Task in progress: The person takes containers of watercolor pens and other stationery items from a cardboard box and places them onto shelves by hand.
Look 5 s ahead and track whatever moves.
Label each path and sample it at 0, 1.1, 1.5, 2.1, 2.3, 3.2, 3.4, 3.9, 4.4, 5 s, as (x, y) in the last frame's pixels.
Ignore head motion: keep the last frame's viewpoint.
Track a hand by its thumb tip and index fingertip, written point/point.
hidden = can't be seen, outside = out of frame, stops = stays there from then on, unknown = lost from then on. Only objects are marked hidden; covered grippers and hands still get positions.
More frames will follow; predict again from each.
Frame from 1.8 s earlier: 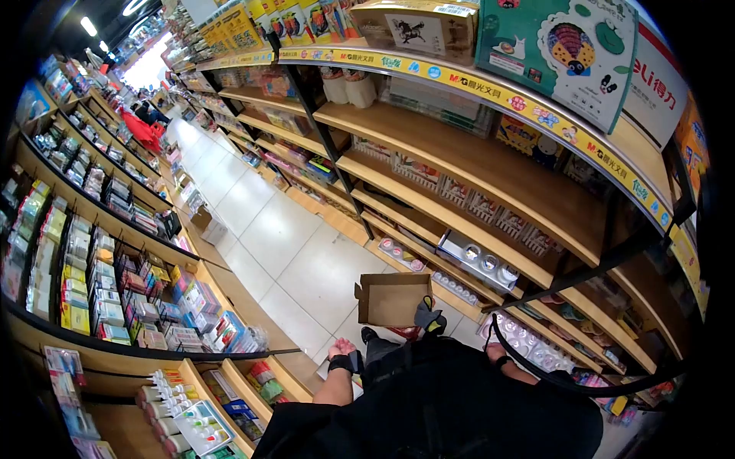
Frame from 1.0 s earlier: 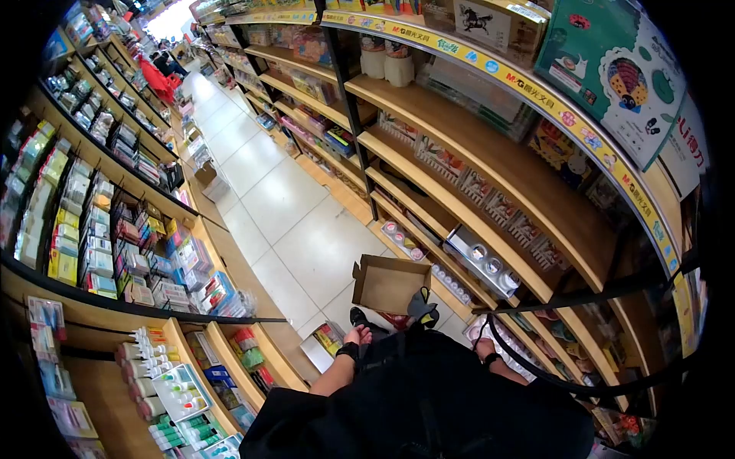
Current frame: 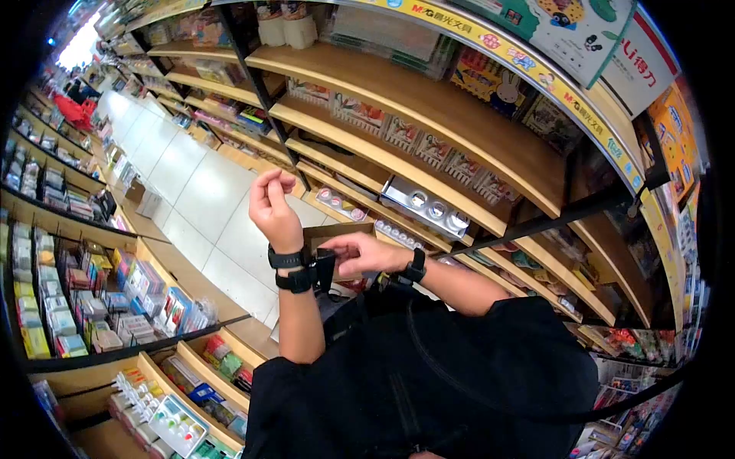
left hand: (273, 176)/(281, 169) (294, 187)/(302, 183) (305, 188)/(311, 184) (286, 200)/(290, 194) (267, 242)/(269, 233) (293, 296)/(299, 304) (295, 314)/(291, 308) (290, 317)/(294, 321) (289, 309)/(292, 310) (315, 342)/(315, 343)
right hand: (336, 269)/(318, 249) (334, 287)/(329, 270) (333, 287)/(331, 275) (351, 259)/(337, 233) (410, 231)/(405, 227) (441, 304)/(445, 312) (446, 314)/(450, 316) (434, 327)/(437, 320) (446, 302)/(449, 295) (480, 245)/(476, 236)

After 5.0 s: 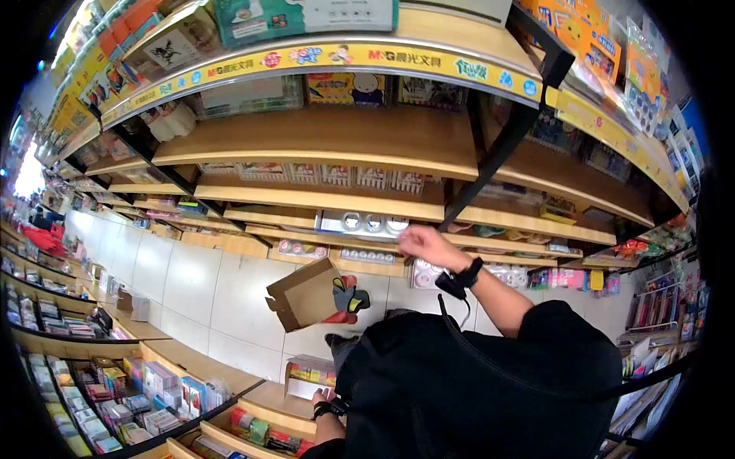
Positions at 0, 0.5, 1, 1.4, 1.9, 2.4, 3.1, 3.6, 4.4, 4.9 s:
pair of clear plastic watercolor pen cases: (431, 92) (431, 92) (431, 92) (431, 92) (426, 90) (417, 95) (412, 126) (291, 248) (284, 325) (282, 300)
left hand: (317, 385)/(319, 385) (295, 378)/(297, 378) (283, 379)/(290, 379) (289, 377)/(295, 377) (283, 373)/(289, 374) (282, 370)/(287, 369) (265, 350)/(269, 349) (248, 292)/(213, 249) (264, 328)/(246, 316) (287, 303)/(272, 310)
right hand: (402, 244)/(398, 236) (417, 111)/(419, 105) (457, 81)/(460, 63) (454, 70)/(454, 59) (457, 74)/(458, 59) (446, 86)/(448, 71) (443, 124)/(453, 145) (327, 277)/(339, 230) (267, 249)/(262, 214) (349, 130)/(372, 121)

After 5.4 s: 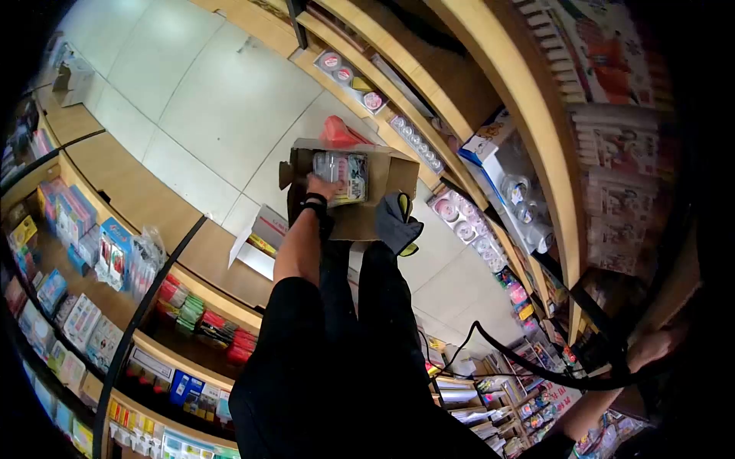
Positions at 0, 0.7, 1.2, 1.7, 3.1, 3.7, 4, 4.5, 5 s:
pair of clear plastic watercolor pen cases: (341, 177) (340, 176) (345, 207) stops

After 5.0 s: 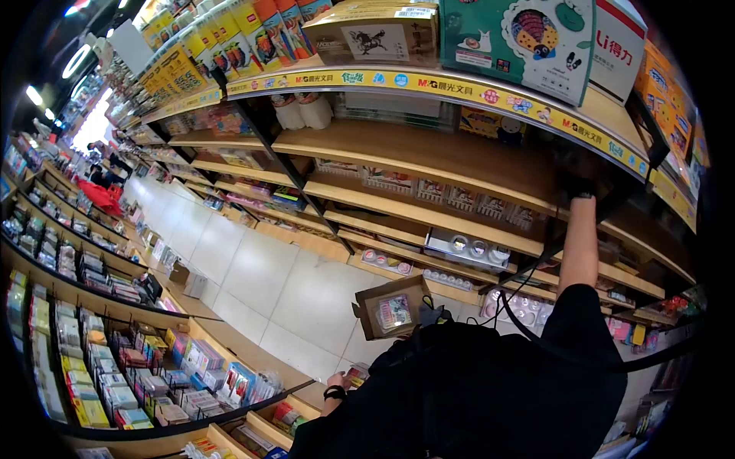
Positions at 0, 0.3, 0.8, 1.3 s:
single clear plastic watercolor pen case: hidden (576, 171) (438, 269) (367, 310)
left hand: (341, 369)/(346, 368) (337, 333)/(339, 336) (401, 287)/(397, 246) (356, 315)/(347, 306)
right hand: (577, 141)/(585, 134) (590, 177)/(595, 172) (463, 280)/(471, 259) (445, 212)/(447, 209)

